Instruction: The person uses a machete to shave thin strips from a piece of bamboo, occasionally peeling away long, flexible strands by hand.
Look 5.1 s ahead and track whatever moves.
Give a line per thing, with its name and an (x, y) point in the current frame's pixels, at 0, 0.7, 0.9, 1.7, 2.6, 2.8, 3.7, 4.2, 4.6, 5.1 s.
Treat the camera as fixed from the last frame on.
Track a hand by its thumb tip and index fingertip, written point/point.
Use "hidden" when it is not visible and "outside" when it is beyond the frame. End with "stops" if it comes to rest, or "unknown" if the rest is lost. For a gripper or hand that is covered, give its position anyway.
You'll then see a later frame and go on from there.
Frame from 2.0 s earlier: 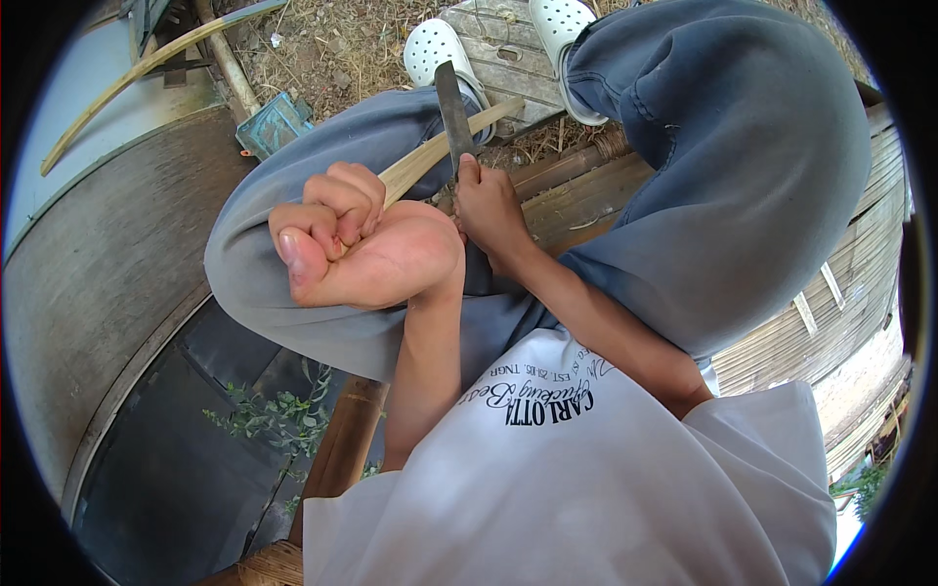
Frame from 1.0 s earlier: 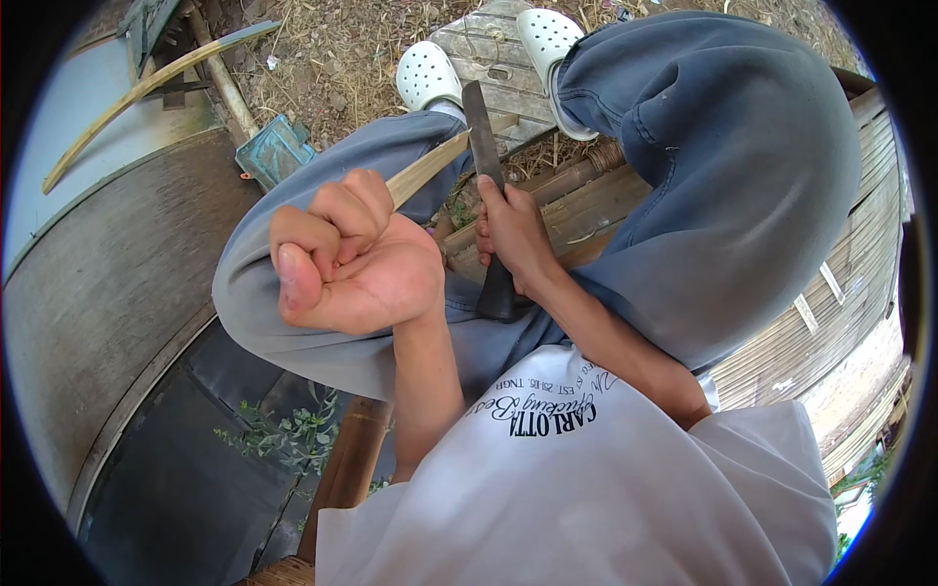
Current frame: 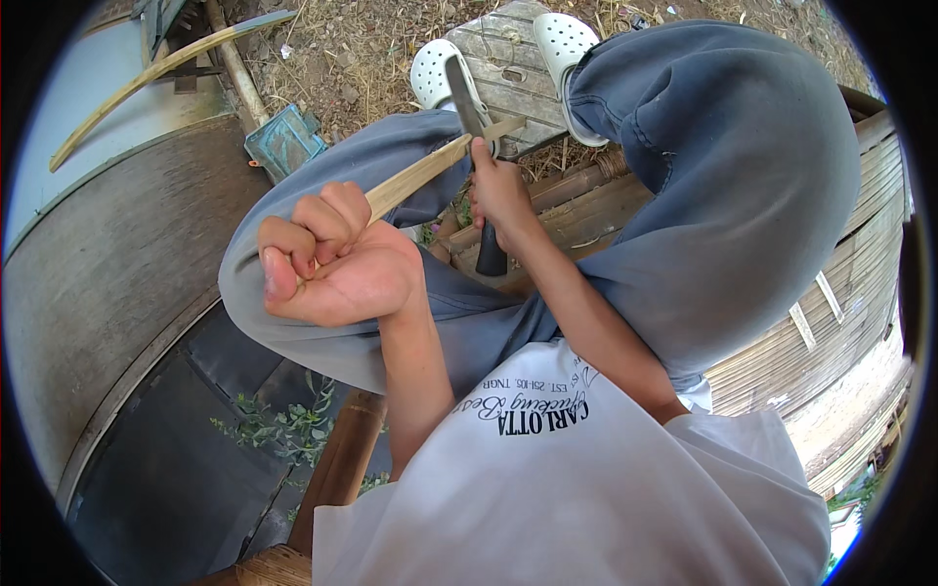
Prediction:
machete with black handle: (475, 129) (507, 125) (483, 75) hidden hidden outside (265, 79) (167, 17) (304, 111) (299, 50)
pale flat bamboo strip: (399, 186) (385, 205) (359, 213) (447, 10) (228, 4) (194, 26) (205, 234) (267, 95) (323, 38) (337, 3)
left hand: (264, 250)/(307, 264) (224, 355)/(270, 353) (234, 450)/(273, 442) (448, 262)/(481, 264) (422, 187)/(462, 168) (478, 181)/(504, 143) (285, 171)/(256, 152) (276, 152)/(305, 175) (309, 169)/(343, 190) (341, 183)/(384, 206)
right hand: (469, 140)/(470, 183) (484, 117)/(476, 144) (454, 79)/(457, 90) unknown

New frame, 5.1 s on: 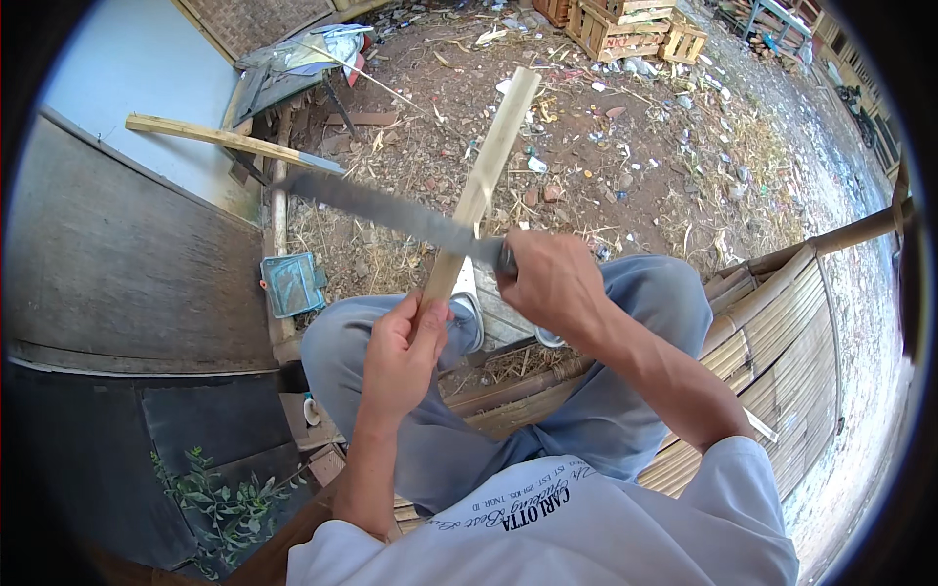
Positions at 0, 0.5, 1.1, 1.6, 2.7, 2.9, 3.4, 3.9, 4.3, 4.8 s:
machete with black handle: (425, 226) (434, 166) (434, 249) (528, 132) (391, 327) (428, 189) (434, 202) (577, 193) (386, 322) (552, 126)
pale flat bamboo strip: (467, 217) (454, 233) (464, 257) (465, 277) (465, 248) (446, 262) (465, 286) (454, 257) (462, 237) (528, 306)
left hand: (438, 302)/(448, 326) (434, 316)/(444, 340) (429, 354)/(438, 375) (436, 378)/(449, 397) (434, 333)/(442, 349) (424, 356)/(431, 375) (433, 403)/(440, 418) (424, 360)/(436, 380) (431, 336)/(436, 346) (437, 381)/(439, 392)
right hand: (503, 275)/(513, 264) (514, 235)/(521, 229) (523, 219)/(535, 218) (581, 178)/(592, 192) (482, 306)/(493, 295) (504, 237)/(517, 235) (513, 242)/(529, 244) (559, 197)/(574, 216) (476, 335)/(487, 319) (523, 189)/(537, 195)

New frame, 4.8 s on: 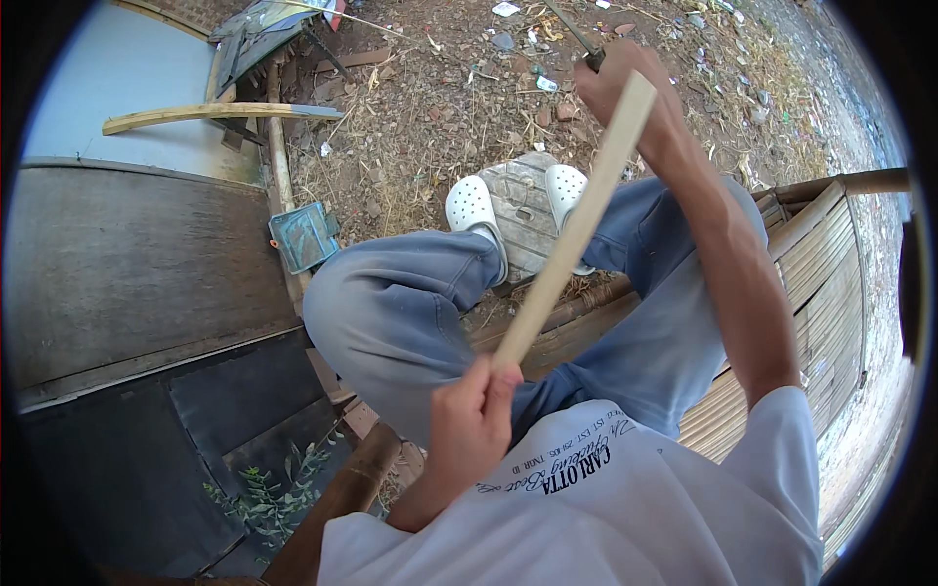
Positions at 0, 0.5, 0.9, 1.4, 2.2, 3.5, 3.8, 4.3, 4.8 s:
machete with black handle: (580, 38) (610, 77) (413, 237) (481, 80) (427, 241) (492, 107) (621, 78) (557, 74) (550, 99)
pale flat bamboo strip: (573, 242) (496, 176) (487, 171) (471, 217) (482, 202) (505, 237) (481, 223) (497, 216) (503, 221)
left hand: (477, 337)/(478, 347) (466, 305)/(480, 322) (470, 283)/(477, 298) (458, 341)/(468, 360) (461, 297)/(472, 331) (477, 323)/(492, 351) (453, 301)/(478, 326) (468, 297)/(490, 322) (474, 301)/(487, 329)
right hand: (554, 108)/(569, 115) (602, 118)/(615, 142) (512, 254)/(527, 241) (545, 143)/(562, 152) (520, 238)/(534, 229) (553, 147)/(570, 152) (595, 95)/(602, 130) (569, 88)/(555, 121) (558, 108)/(558, 144)

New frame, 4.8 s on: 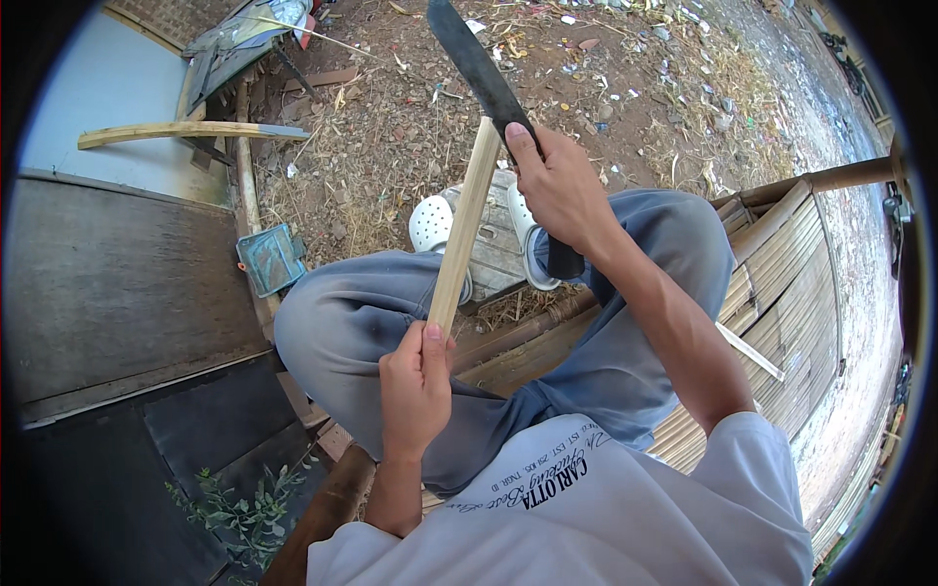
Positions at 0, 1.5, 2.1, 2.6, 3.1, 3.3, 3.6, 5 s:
machete with black handle: (506, 114) (540, 88) (543, 101) (512, 97) (510, 92) (561, 86) (559, 88) (415, 174)
pale flat bamboo strip: (460, 239) (469, 243) (446, 196) (447, 199) (448, 208) (471, 203) (464, 191) (434, 182)
left hand: (433, 320)/(448, 347) (431, 310)/(448, 341) (401, 285)/(409, 320) (405, 277)/(414, 315) (414, 281)/(420, 312) (427, 295)/(431, 322) (421, 295)/(425, 330) (401, 290)/(414, 325)
right hand: (514, 123)/(515, 159) (512, 99)/(526, 129) (559, 109)/(541, 140) (518, 110)/(521, 156) (499, 118)/(507, 151) (529, 96)/(541, 121) (577, 86)/(564, 124) (487, 228)/(505, 218)

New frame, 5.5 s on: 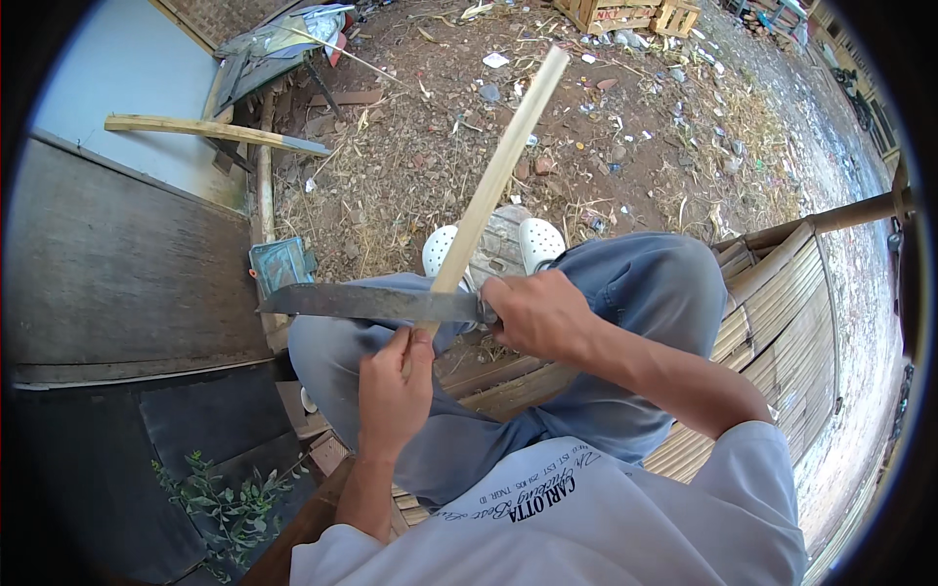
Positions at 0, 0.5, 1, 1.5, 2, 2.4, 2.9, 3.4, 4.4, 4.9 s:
machete with black handle: (403, 305) (462, 136) (404, 313) (583, 148) (575, 130) (548, 132) (537, 116) (536, 122) (533, 138) (525, 140)
pale flat bamboo strip: (481, 208) (444, 238) (460, 262) (496, 265) (455, 223) (473, 225) (472, 231) (470, 244) (469, 253) (467, 256)
left hand: (422, 328)/(423, 352) (403, 378)/(411, 404) (409, 402)/(415, 427) (426, 402)/(425, 422) (431, 307)/(446, 338) (441, 304)/(455, 336) (444, 310)/(451, 339) (441, 314)/(452, 342) (436, 313)/(452, 348) (431, 321)/(443, 357)
right hand: (500, 288)/(511, 271) (507, 226)/(521, 220) (497, 305)/(504, 290) (569, 128)/(563, 152) (590, 126)/(553, 164) (570, 134)/(549, 158) (545, 126)/(545, 146) (539, 122)/(541, 147) (536, 143)/(529, 170) (536, 149)/(544, 179)

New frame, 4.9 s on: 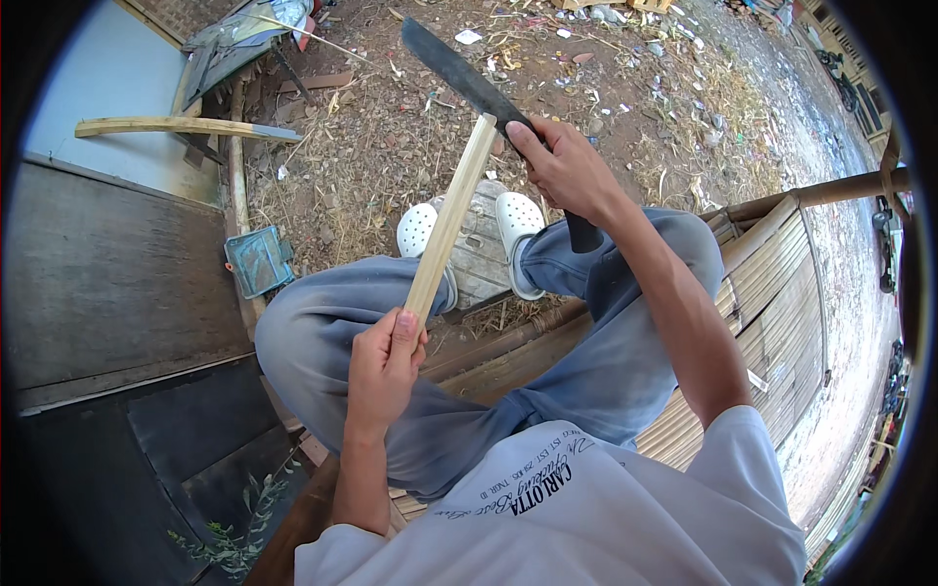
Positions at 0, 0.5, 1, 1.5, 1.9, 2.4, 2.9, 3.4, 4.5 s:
machete with black handle: (501, 111) (501, 125) (474, 168) (530, 101) (535, 119) (472, 179) (520, 110) (495, 146) (532, 116)
pale flat bamboo strip: (443, 234) (442, 240) (432, 244) (425, 227) (421, 236) (408, 230) (426, 190) (425, 201) (443, 177)
left hand: (408, 304)/(423, 342) (408, 302)/(424, 339) (403, 299)/(421, 332) (366, 328)/(372, 355) (364, 310)/(364, 342) (358, 299)/(365, 336) (348, 307)/(351, 338) (353, 307)/(351, 340) (365, 296)/(358, 335)
right hand: (513, 121)/(522, 152) (507, 135)/(524, 165) (489, 180)/(501, 201) (541, 113)/(534, 149) (546, 136)/(549, 168) (494, 206)/(503, 224) (537, 138)/(535, 169) (522, 181)/(529, 201) (550, 137)/(567, 193)

